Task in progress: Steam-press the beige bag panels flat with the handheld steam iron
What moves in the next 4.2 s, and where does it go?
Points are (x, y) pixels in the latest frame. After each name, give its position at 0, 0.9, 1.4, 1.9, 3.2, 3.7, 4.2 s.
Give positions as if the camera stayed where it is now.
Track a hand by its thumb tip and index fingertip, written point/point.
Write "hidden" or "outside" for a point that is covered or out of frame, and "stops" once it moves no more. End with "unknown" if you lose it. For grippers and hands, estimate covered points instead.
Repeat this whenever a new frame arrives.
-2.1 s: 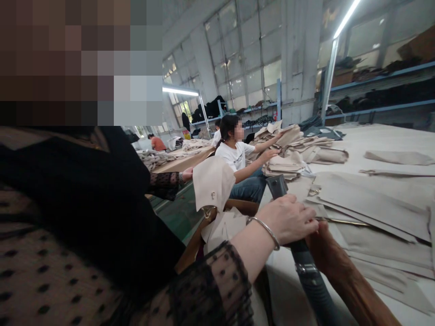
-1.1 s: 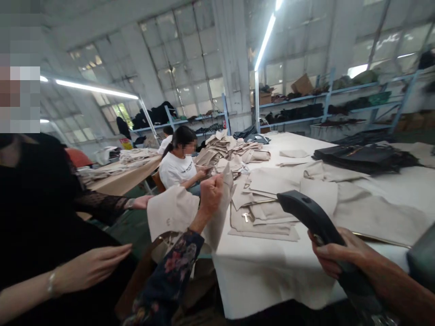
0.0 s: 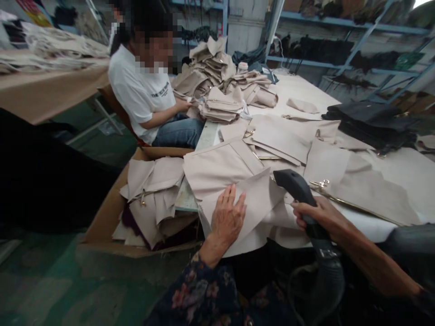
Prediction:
black handheld steam iron: (300, 192) (232, 209) (279, 285) (272, 277) (269, 225) (299, 239) (332, 254)
beige bag panel: (228, 186) (214, 186) (210, 213) (209, 218) (217, 193) (196, 135) (217, 181)
left hand: (244, 205)/(245, 193) (211, 214)/(211, 214) (229, 234)/(231, 231) (230, 232)/(231, 229) (175, 175)/(175, 182) (163, 62)/(168, 62) (241, 211)/(240, 203)
right hand: (290, 206)/(300, 216) (228, 229)/(239, 239) outside (271, 321)/(281, 321) (268, 261)/(270, 257) unknown

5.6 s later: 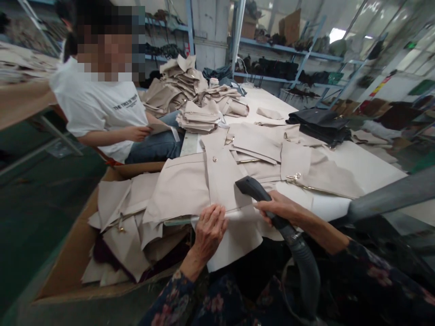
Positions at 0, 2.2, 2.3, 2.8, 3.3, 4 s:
black handheld steam iron: (260, 194) (300, 201) (300, 200) (304, 220) (287, 210) (285, 211)
beige bag panel: (200, 186) (142, 198) stops
beige bag panel: (257, 142) hidden (267, 139) (262, 168) (257, 164) (256, 166)
right hand: (253, 206)/(263, 216) (302, 213)/(296, 218) (303, 214)/(298, 219) (311, 248)/(310, 250) (289, 228)/(295, 236) (285, 232)/(294, 242)

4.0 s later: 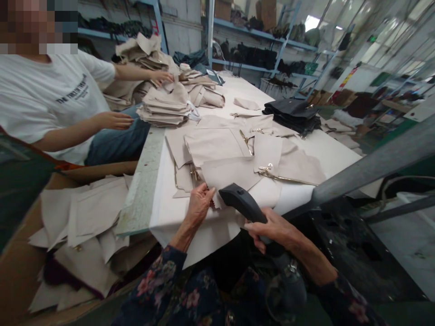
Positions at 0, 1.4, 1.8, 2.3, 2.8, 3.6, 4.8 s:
black handheld steam iron: (247, 206) (234, 179) (234, 178) (226, 178) (232, 183) (258, 204) (265, 189)
beige bag panel: (221, 161) (219, 157) (219, 158) (218, 156) (217, 159) (194, 191) (193, 188)
left hand: (217, 188)/(217, 184) (214, 174)/(212, 168) (215, 179)/(214, 173) (215, 180)/(214, 176) (215, 179)/(214, 174) (206, 184)/(209, 186) (209, 184)/(210, 187)
right hand: (245, 228)/(255, 237) (231, 196)/(240, 203) (228, 192)/(238, 199) (220, 193)/(230, 200) (229, 200)/(239, 207) (254, 221)/(262, 229) (260, 206)/(269, 216)

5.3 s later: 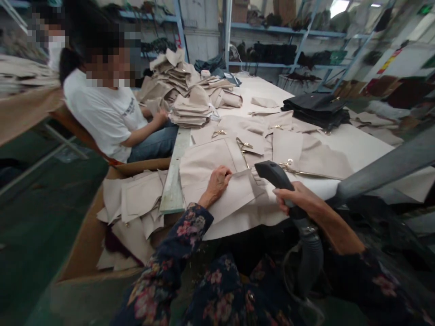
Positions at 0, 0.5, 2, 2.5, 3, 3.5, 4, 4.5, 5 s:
black handheld steam iron: (279, 179) (250, 226) hidden hidden (286, 199) (307, 215) (271, 200) (251, 178) (246, 192)
beige bag panel: (216, 179) (218, 177) (217, 186) (211, 177) (205, 167) (189, 168) (198, 178) (198, 181) (194, 178)
left hand: (230, 174)/(232, 177) (201, 228)/(203, 225) (169, 176)/(170, 176) unknown
right hand: (271, 194)/(281, 205) (259, 261)/(263, 258) unknown

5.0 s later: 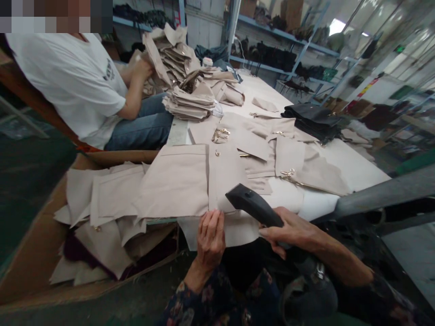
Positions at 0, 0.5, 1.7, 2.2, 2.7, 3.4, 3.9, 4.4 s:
black handheld steam iron: (256, 206) (229, 190) (268, 180) (226, 162) (231, 163) (246, 162) (248, 149) (297, 158)
beige bag panel: (190, 181) (189, 183) (185, 186) (178, 187) (178, 188) (184, 188) (182, 186) hidden
left hand: (219, 227)/(226, 213) (218, 225)/(226, 212) (203, 170)/(201, 167) (208, 169)/(208, 158) (208, 170)/(212, 159) (209, 172)/(213, 162) (211, 175)/(216, 168) unknown
right hand: (259, 233)/(269, 241) (230, 210)/(241, 218) (265, 195)/(272, 204) (217, 168)/(224, 174) (224, 174)/(232, 179) (239, 170)/(247, 174) (239, 159)/(247, 165) (287, 174)/(295, 184)

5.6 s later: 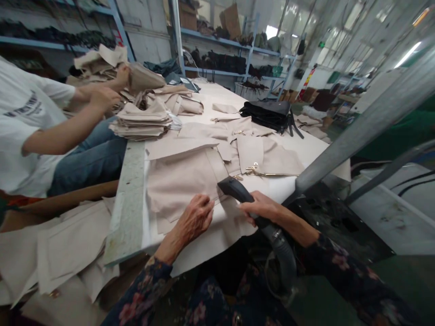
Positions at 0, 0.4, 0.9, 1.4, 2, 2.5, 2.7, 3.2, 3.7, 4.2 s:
black handheld steam iron: (241, 194) (239, 204) (247, 194) (243, 168) (221, 157) (227, 155) (219, 155) (224, 146) (250, 164) (226, 186)
beige bag panel: (187, 184) (183, 182) (185, 180) (183, 179) (194, 176) (199, 181) (201, 184) (201, 186) (209, 203) (200, 205)
left hand: (212, 211)/(216, 211) (212, 210)/(216, 210) (212, 211)/(214, 212) (208, 201)/(208, 207) (193, 151)/(194, 156) unknown
right hand: (238, 208)/(247, 215) (237, 218)/(247, 225) (244, 211)/(255, 219) (238, 180)/(247, 186) (216, 168)/(223, 174) (222, 166)/(231, 172) (214, 166)/(220, 169) (218, 156)/(225, 165) (245, 181)/(257, 190) (225, 206)/(237, 213)

